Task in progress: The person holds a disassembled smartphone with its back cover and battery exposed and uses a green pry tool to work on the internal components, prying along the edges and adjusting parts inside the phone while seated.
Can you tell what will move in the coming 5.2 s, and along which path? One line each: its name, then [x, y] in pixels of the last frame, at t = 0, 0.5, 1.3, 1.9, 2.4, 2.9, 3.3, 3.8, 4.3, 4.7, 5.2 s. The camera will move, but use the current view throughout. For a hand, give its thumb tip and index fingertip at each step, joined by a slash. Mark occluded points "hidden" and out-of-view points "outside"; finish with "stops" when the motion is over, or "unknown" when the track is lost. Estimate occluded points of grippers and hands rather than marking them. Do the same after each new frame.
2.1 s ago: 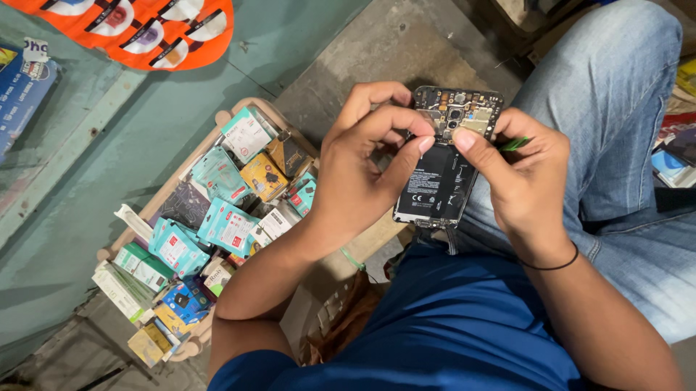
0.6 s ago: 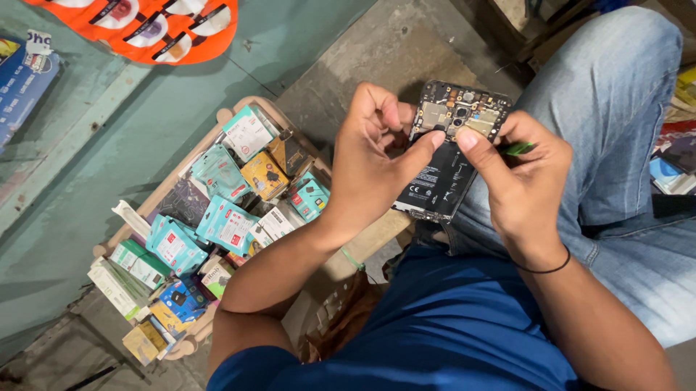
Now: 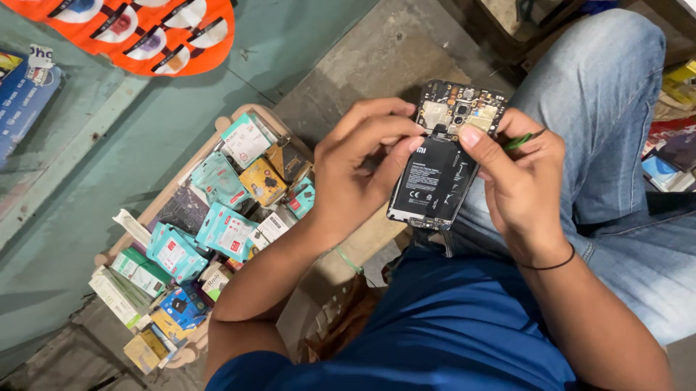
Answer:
opened smartphone with exposed battery: [446, 156] [453, 154] [455, 160] [448, 163] [455, 170] [468, 181] [470, 185] stops
green pry tool: [520, 141] [525, 147] [525, 158] [518, 157] [534, 166] [556, 177] [560, 180] [560, 173] [560, 176] [562, 180] [560, 186]
left hand: [413, 141]/[414, 128] [412, 157]/[426, 130] [414, 159]/[422, 137] [415, 158]/[413, 139] [418, 173]/[417, 154] [433, 185]/[412, 163] [432, 194]/[408, 175] [431, 199]/[407, 177] [430, 203]/[406, 181] [431, 204]/[406, 183] [436, 193]/[401, 171]
right hand: [467, 135]/[467, 126] [471, 139]/[471, 131] [470, 146]/[478, 147] [464, 149]/[466, 147] [478, 158]/[479, 146] [493, 169]/[492, 150] [496, 172]/[493, 150] [499, 168]/[490, 149] [499, 172]/[489, 151] [500, 177]/[490, 153] [495, 178]/[494, 161]

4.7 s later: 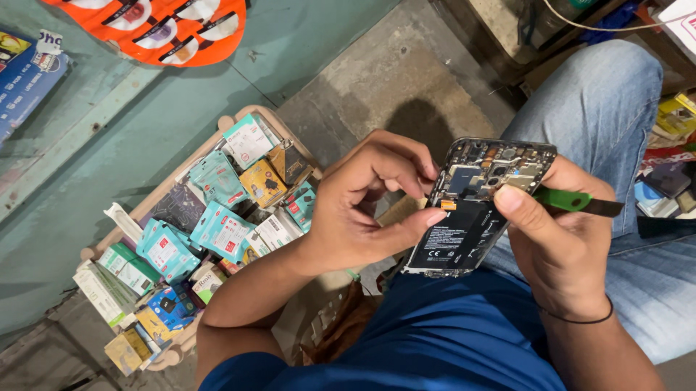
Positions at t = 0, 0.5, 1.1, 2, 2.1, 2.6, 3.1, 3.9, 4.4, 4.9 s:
opened smartphone with exposed battery: [474, 206] [474, 204] [464, 203] [440, 207] [440, 204] [445, 199] [434, 198] [420, 202] [410, 204] [411, 212]
green pry tool: [564, 201] [562, 206] [550, 211] [524, 189] [525, 192] [530, 178] [519, 174] [521, 178] [488, 181] [505, 203]
left hand: [437, 218]/[415, 195] [442, 206]/[409, 183] [433, 200]/[399, 173] [419, 187]/[383, 170] [419, 186]/[385, 167] [422, 175]/[385, 160] [414, 172]/[377, 162] [437, 185]/[435, 152] [423, 187]/[418, 161] [428, 198]/[418, 176]
right hand: [505, 195]/[495, 171] [500, 195]/[499, 179] [489, 196]/[494, 190] [484, 184]/[464, 171] [479, 182]/[464, 179] [482, 166]/[476, 183] [474, 164]/[467, 173] [499, 174]/[475, 171] [530, 164]/[467, 163] [488, 203]/[479, 188]

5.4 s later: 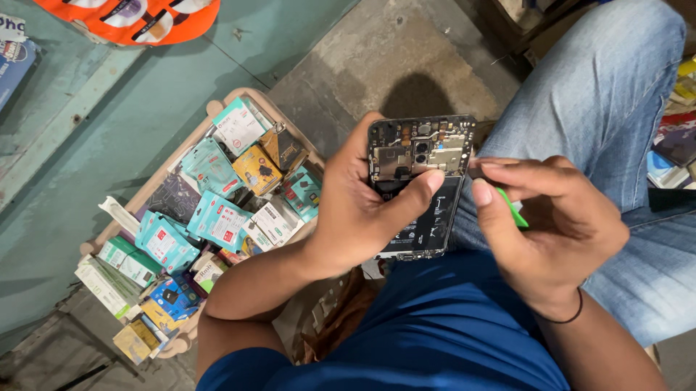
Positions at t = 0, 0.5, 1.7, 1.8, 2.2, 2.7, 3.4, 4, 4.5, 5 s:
opened smartphone with exposed battery: [418, 189] [419, 190] [415, 191] [412, 187] [400, 177] [381, 141] [378, 134] [374, 144] stops
green pry tool: [510, 207] [508, 213] [521, 208] [515, 157] [514, 167] [483, 235] [504, 221] [484, 243] [476, 235] [478, 234]
left hand: [436, 175]/[419, 156] [437, 180]/[415, 164] [433, 181]/[414, 163] [432, 178]/[412, 161] [416, 158]/[402, 132] [388, 112]/[377, 81] [364, 101]/[379, 83] [362, 115]/[354, 71] [364, 120]/[350, 74] [365, 119]/[348, 68]
right hand: [479, 186]/[498, 171] [479, 185]/[496, 175] [491, 173]/[510, 165] [514, 159]/[530, 154] [511, 174]/[516, 153] [458, 231]/[477, 219] [479, 208]/[499, 201] [471, 248]/[478, 244] [472, 242]/[492, 239] [463, 236]/[487, 239]

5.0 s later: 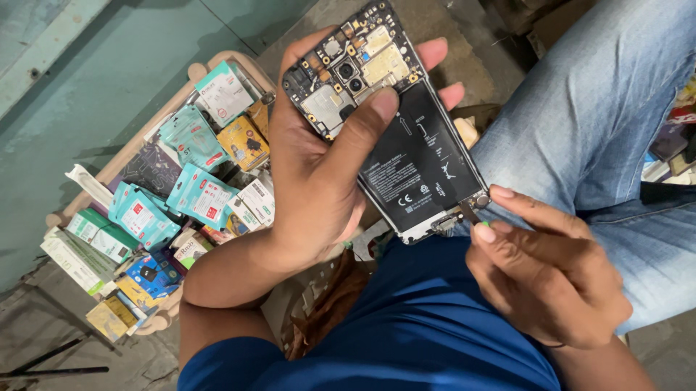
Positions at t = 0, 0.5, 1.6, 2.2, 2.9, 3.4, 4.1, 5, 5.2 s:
green pry tool: [486, 226] [496, 228] [493, 226] [491, 229] [511, 245] [524, 258] [529, 258] [528, 253] [550, 225]
right hand: [469, 226]/[496, 232] [476, 232]/[493, 234] [485, 225]/[514, 218] [484, 228]/[515, 227] [485, 223]/[514, 221] [486, 224]/[514, 224] [487, 223]/[516, 220] [492, 222]/[518, 221] [540, 212]/[559, 205]

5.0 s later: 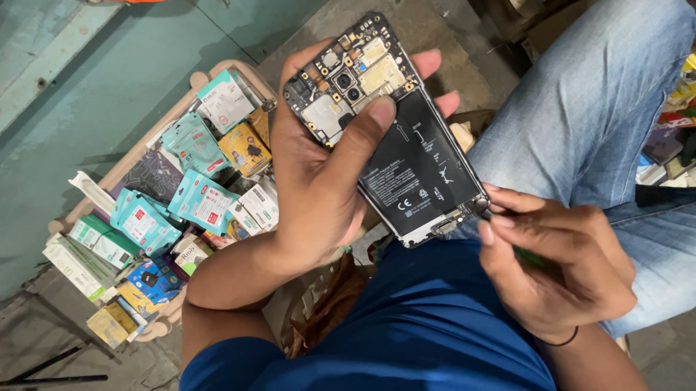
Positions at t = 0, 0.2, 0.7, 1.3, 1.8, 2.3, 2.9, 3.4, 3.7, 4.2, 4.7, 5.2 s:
green pry tool: [522, 253] [542, 225] [511, 221] [505, 228] [505, 217] [505, 221] [504, 215] [508, 218] [493, 228] [495, 220] [504, 219] [495, 226]
right hand: [486, 223]/[511, 222] [532, 212]/[551, 205] [515, 216]/[534, 211] [496, 221]/[528, 229] [494, 220]/[525, 220] [490, 220]/[520, 219] [494, 225]/[523, 221] [493, 218]/[523, 220] [491, 229]/[520, 227] stops

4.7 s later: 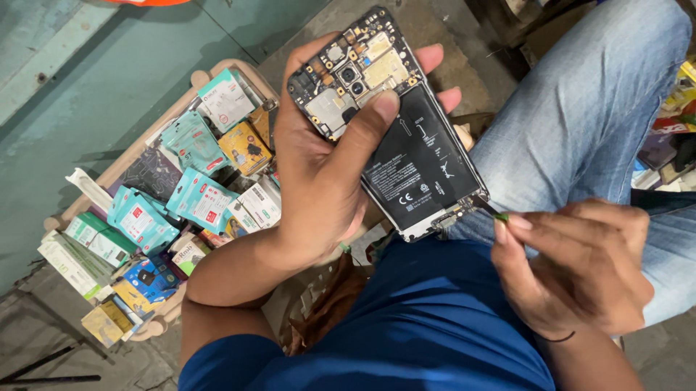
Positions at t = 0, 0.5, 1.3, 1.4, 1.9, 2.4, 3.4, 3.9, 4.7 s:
opened smartphone with exposed battery: [388, 125] [388, 124] [385, 124] [385, 123] [387, 124] [417, 149] [406, 159] stops
green pry tool: [505, 218] [495, 225] [501, 217] [490, 217] [503, 212] [543, 102] [453, 72] [448, 68] [448, 67]
left hand: [381, 94]/[363, 40] [381, 96]/[359, 43] [376, 93]/[355, 39] [379, 94]/[361, 45] [381, 94]/[363, 44] [429, 115]/[418, 68] [431, 132]/[432, 96] stops
right hand: [493, 222]/[518, 221] [493, 227]/[518, 223] [491, 217]/[516, 217] [486, 218]/[513, 219] [493, 216]/[519, 214] [530, 100]/[559, 88] [432, 86]/[426, 59] [429, 81]/[422, 55] [426, 86]/[418, 61]

